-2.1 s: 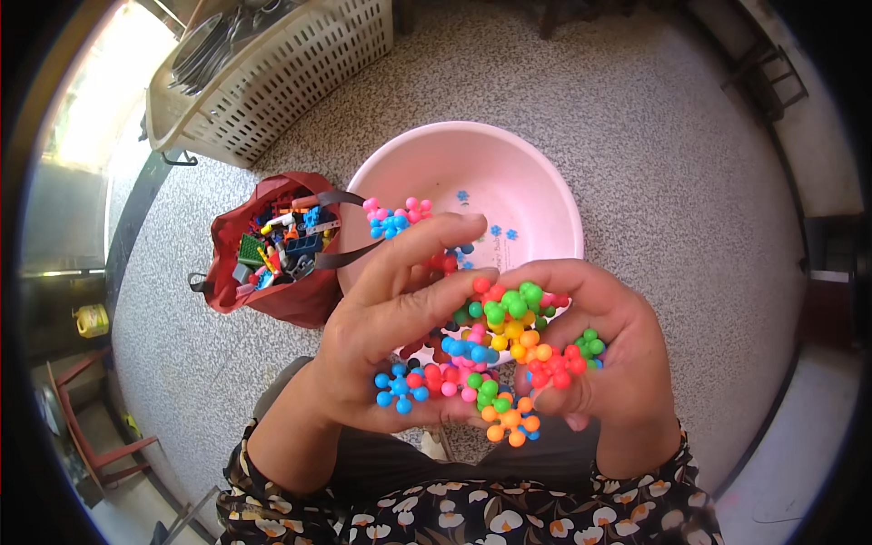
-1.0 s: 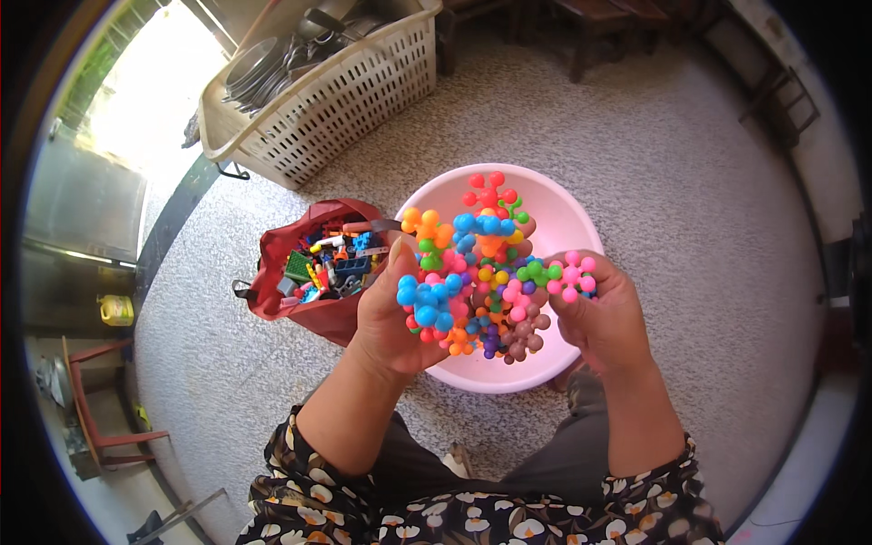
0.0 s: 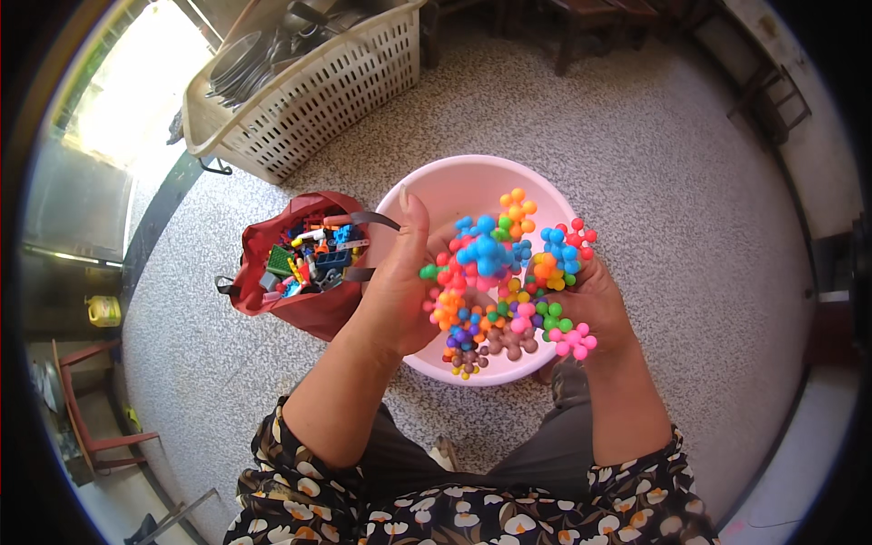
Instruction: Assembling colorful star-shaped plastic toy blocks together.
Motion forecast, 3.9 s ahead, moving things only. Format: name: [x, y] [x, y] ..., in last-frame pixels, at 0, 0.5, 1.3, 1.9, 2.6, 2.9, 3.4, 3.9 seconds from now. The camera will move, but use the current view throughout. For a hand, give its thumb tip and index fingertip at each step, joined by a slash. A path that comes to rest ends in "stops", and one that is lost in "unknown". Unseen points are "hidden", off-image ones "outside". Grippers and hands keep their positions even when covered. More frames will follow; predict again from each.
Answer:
multicolored star block assembly: [504, 286] [507, 269] [449, 246] [469, 248] [513, 342] [551, 370] [584, 340] [594, 327]
left hand: [402, 193]/[502, 217] [461, 317]/[436, 172] [483, 317]/[469, 238] [478, 325]/[454, 213] [501, 396]/[476, 333] [525, 435]/[516, 396] [278, 435]/[296, 423] [292, 448]/[308, 441]
right hand: [541, 305]/[523, 265] [541, 291]/[536, 250] [497, 318]/[491, 289] [526, 241]/[510, 220] [507, 346]/[474, 312] [491, 367]/[489, 326] [554, 343]/[550, 316] [588, 322]/[573, 316]

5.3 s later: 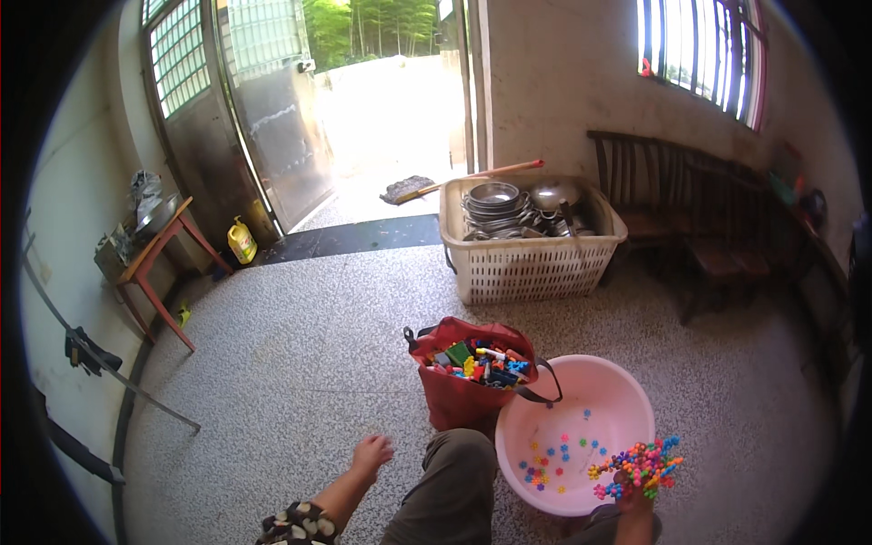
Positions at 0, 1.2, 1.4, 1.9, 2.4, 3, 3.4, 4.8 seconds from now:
multicolored star block assembly: [640, 467] [616, 402] [615, 397] [607, 377] [599, 383] [595, 390] hidden [615, 419]
green star block: hidden hidden hidden [631, 406] [630, 404] [635, 400] [664, 411] [671, 422]
blue star block: hidden hidden hidden hidden [633, 412] hidden hidden [683, 424]
left hand: [385, 434]/[389, 436] [619, 433]/[626, 400] [623, 429]/[626, 394] [596, 369]/[614, 365] [596, 360]/[614, 371] [581, 352]/[611, 371] unknown
right hand: [649, 452]/[637, 441] [619, 408]/[624, 395] [619, 403]/[622, 392] [626, 398]/[621, 398] [630, 397]/[621, 400] [639, 401]/[631, 399] [666, 411]/[661, 406] [667, 423]/[673, 416]

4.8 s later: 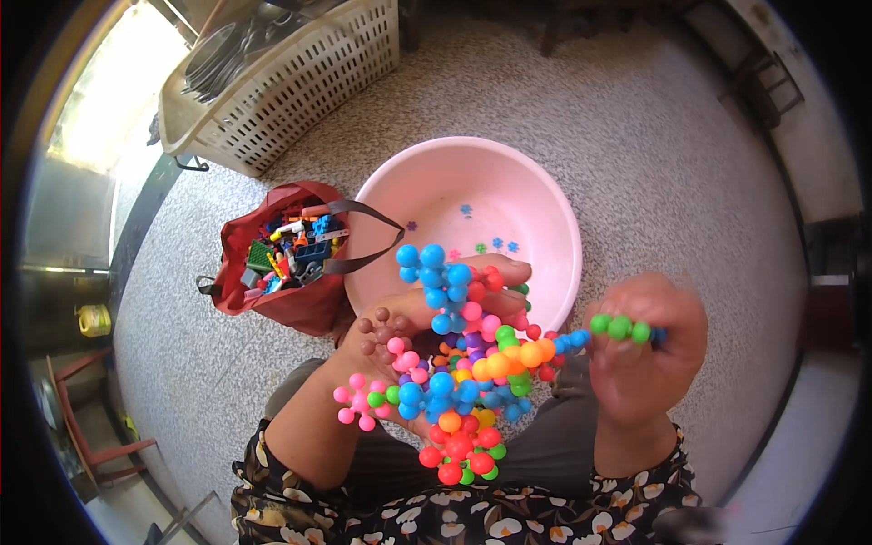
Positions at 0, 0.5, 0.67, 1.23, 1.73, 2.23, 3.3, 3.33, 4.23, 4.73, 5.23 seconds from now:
multicolored star block assembly: [456, 368] [475, 366] [475, 355] [473, 345] [468, 343] [471, 351] [437, 349] [438, 349] [457, 345] [458, 346] [456, 333]
green star block: [620, 328] [551, 379] [545, 362] [544, 346] [535, 343] [532, 346] [502, 355] [504, 355] [518, 350] [519, 352] [521, 329]
blue star block: [659, 335] hidden hidden hidden hidden hidden [602, 257] [604, 257] [593, 352] [594, 349] [572, 353]
pink star block: hidden hidden hidden hidden hidden hidden [608, 288] [609, 288] hidden hidden [607, 375]
left hand: [464, 335]/[521, 286] [454, 422]/[490, 312] [457, 422]/[488, 303] [462, 424]/[495, 302] [463, 411]/[498, 301] [457, 421]/[503, 313] [421, 390]/[462, 291] [421, 408]/[469, 298] [438, 434]/[489, 298] [431, 431]/[481, 299] [450, 408]/[475, 282]
right hand: [609, 337]/[622, 303] [568, 397]/[571, 371] [564, 392]/[561, 363] [564, 366]/[560, 332] [563, 361]/[557, 326] [560, 362]/[555, 327] [631, 239]/[599, 212] [635, 238]/[602, 212] [593, 392]/[583, 315] [605, 375]/[569, 330] [546, 372]/[562, 322]

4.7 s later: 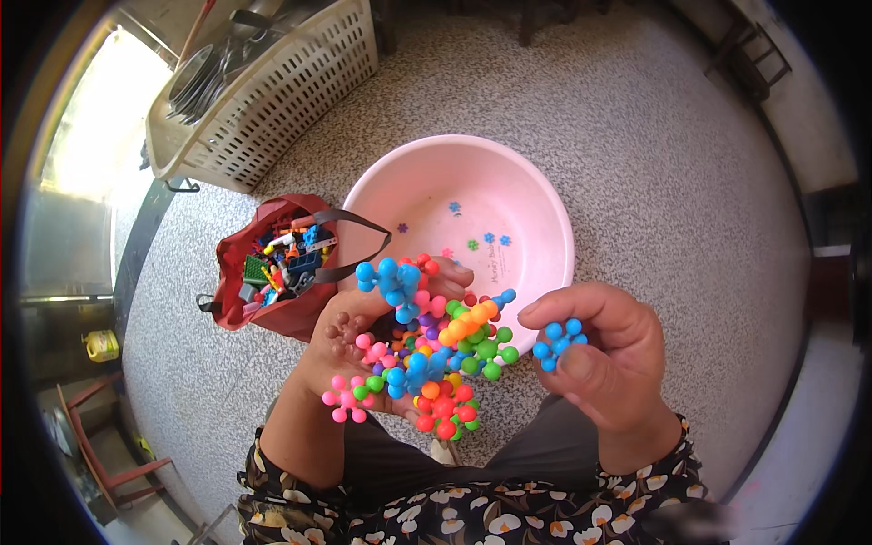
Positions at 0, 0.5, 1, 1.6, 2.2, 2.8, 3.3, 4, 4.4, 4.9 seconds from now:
multicolored star block assembly: [425, 347] [425, 334] [438, 335] [436, 336] [445, 333] [424, 314] [381, 325] [407, 361] [429, 349] [433, 344]
green star block: [488, 350] [491, 327] [501, 330] [497, 335] [504, 325] [474, 292] [391, 287] [437, 349] [482, 336] [494, 328]
blue star block: [560, 345] [541, 349] [537, 341] [534, 344] [539, 332] [506, 304] [340, 285] [393, 334] [446, 320] [465, 302]
pink star block: hidden [580, 371] [577, 371] hidden hidden [576, 331] [571, 260] [551, 271] [567, 299] [556, 298]
left hand: [406, 432]/[444, 299] [427, 408]/[438, 282] [435, 397]/[448, 280] [444, 414]/[458, 299] [458, 409]/[468, 289] [420, 396]/[428, 249] [397, 286]/[464, 288] [430, 291]/[472, 306] [433, 288]/[489, 309] [437, 286]/[506, 309]
right hand: [572, 372]/[534, 325] [517, 369]/[527, 318] [518, 357]/[530, 302] [515, 362]/[522, 311] [523, 340]/[528, 304] [606, 289]/[549, 240] [583, 234]/[553, 207] [586, 256]/[542, 254] [590, 300]/[549, 286] [572, 307]/[544, 282]

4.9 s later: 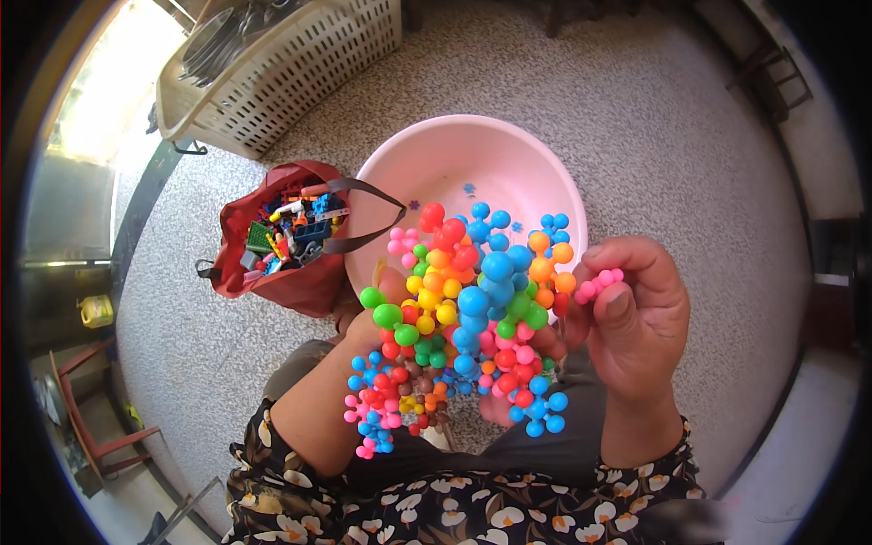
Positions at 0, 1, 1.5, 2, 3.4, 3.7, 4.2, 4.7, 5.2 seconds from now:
multicolored star block assembly: [456, 324] [471, 298] [470, 285] [469, 287] [473, 287] [477, 285] [456, 270] [334, 243] [191, 230]
green star block: [522, 312] [522, 271] [511, 243] [512, 259] [520, 257] [518, 253] [486, 201] [305, 136] [222, 180]
blue star block: [493, 282] [549, 281] [543, 253] [542, 270] [551, 270] [546, 265] [482, 195] [262, 124] hidden
pink star block: [598, 285] [623, 343] [567, 346] [548, 342] [536, 333] [536, 333] [499, 294] [315, 219] [212, 207]
left hand: [466, 263]/[534, 294] [411, 317]/[493, 269] [422, 315]/[470, 258] [417, 328]/[469, 269] [462, 353]/[473, 232] [480, 339]/[481, 226] [355, 229]/[491, 217] [275, 233]/[400, 177] [162, 240]/[205, 166]
right hand: [617, 295]/[585, 267] [602, 375]/[630, 319] [539, 379]/[585, 340] [526, 380]/[558, 342] [517, 372]/[555, 323] [513, 371]/[547, 309] [527, 354]/[561, 281] [531, 234]/[522, 224] [495, 301]/[495, 295]

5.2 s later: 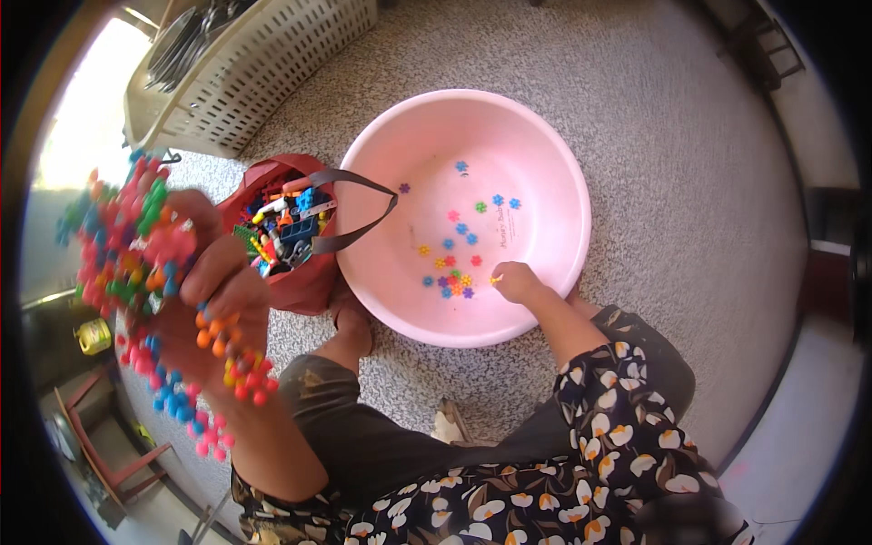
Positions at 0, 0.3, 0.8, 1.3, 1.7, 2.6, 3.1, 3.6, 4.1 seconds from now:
multicolored star block assembly: [150, 279] [143, 279] [146, 269] [156, 277] [256, 261] [461, 240] [474, 228] [427, 247] [443, 258]
green star block: [174, 210] [146, 240] [146, 252] [166, 240] [211, 161] [438, 79] [474, 135] [360, 212] [370, 271]
blue star block: hidden hidden hidden hidden [164, 164] [390, 56] [420, 119] [277, 244] [314, 278]
pink star block: [169, 245] [168, 280] [168, 292] [184, 283] [226, 259] [472, 183] [491, 235] [425, 327] [433, 339]
red star block: [476, 260] [471, 252] hidden hidden hidden hidden hidden [715, 400] hidden
left hand: [119, 299]/[153, 195] [152, 291]/[161, 230] [145, 279]/[169, 208] [155, 287]/[178, 231] [80, 351]/[114, 270] [261, 237]/[496, 161] [496, 314]/[526, 212] [484, 428]/[487, 154] [510, 351]/[513, 217]
right hand: [494, 284]/[494, 277] [473, 273]/[469, 264] [465, 293]/[462, 288] [454, 311]/[461, 310] [454, 314]/[460, 315] [587, 196]/[552, 170] [594, 188]/[559, 167] [518, 333]/[518, 264] [523, 317]/[537, 266]

